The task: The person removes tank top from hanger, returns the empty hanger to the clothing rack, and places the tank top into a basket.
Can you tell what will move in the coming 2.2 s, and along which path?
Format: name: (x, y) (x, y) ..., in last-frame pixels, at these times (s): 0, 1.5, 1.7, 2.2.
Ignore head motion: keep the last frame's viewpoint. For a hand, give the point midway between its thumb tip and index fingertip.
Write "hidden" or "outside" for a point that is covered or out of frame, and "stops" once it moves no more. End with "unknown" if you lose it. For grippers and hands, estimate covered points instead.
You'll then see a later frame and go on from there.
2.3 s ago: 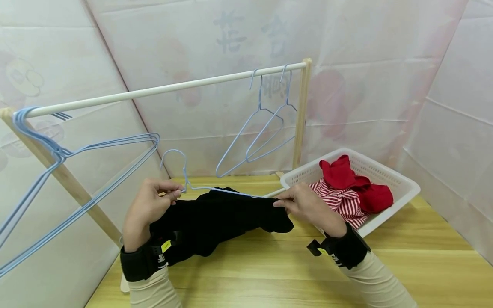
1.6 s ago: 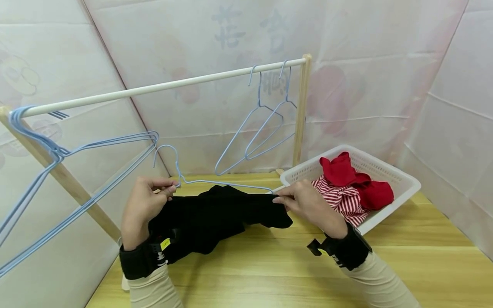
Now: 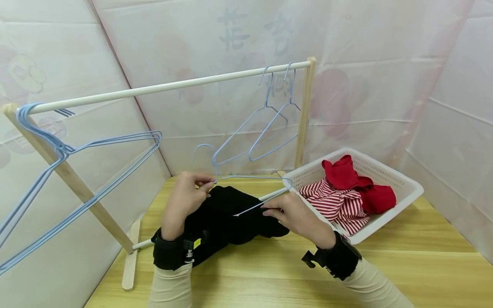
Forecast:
light blue wire hanger: (219, 188) (226, 166) (225, 165) (220, 158)
left hand: (215, 184) (226, 151) (225, 149) (218, 141)
right hand: (266, 214) (262, 228) (262, 229) (262, 235)

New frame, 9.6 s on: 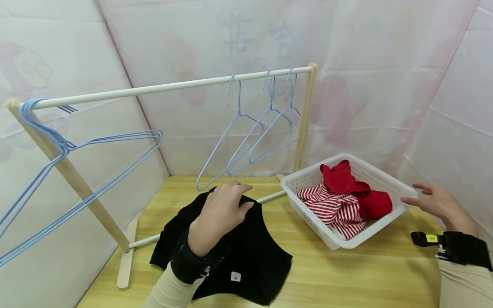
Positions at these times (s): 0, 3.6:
left hand: (256, 199) (207, 218)

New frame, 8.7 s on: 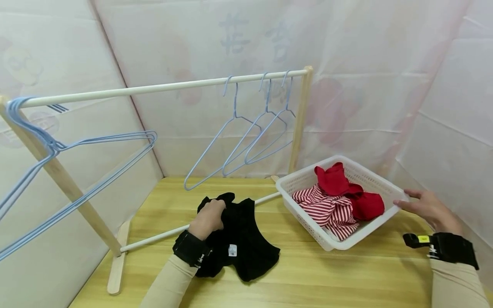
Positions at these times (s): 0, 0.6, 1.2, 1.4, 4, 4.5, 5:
black tank top: (238, 239) (238, 238) (240, 237) (241, 237) (254, 222) (253, 221) (253, 218)
left hand: (225, 222) (227, 221) (228, 220) (230, 220) (244, 206) stops

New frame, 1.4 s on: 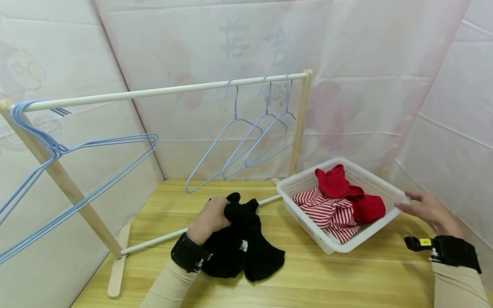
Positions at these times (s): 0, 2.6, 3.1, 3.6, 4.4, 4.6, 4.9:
black tank top: (242, 240) (254, 225) (254, 223) (253, 221) (257, 218) stops
left hand: (230, 222) (244, 209) (245, 207) (246, 205) (252, 202) stops

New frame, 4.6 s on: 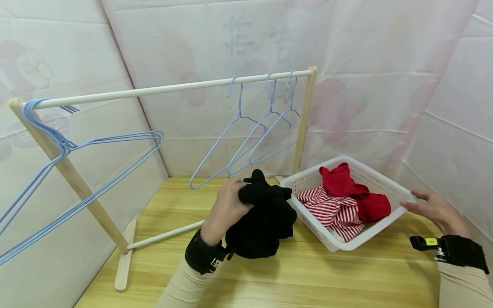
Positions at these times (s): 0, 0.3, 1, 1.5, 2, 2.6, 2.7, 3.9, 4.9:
black tank top: (261, 216) (263, 216) (269, 213) (274, 210) (280, 208) (288, 207) (290, 206) (303, 198) (309, 192)
left hand: (256, 199) (258, 199) (264, 199) (270, 190) (276, 185) (286, 184) (288, 183) (303, 170) (310, 164)

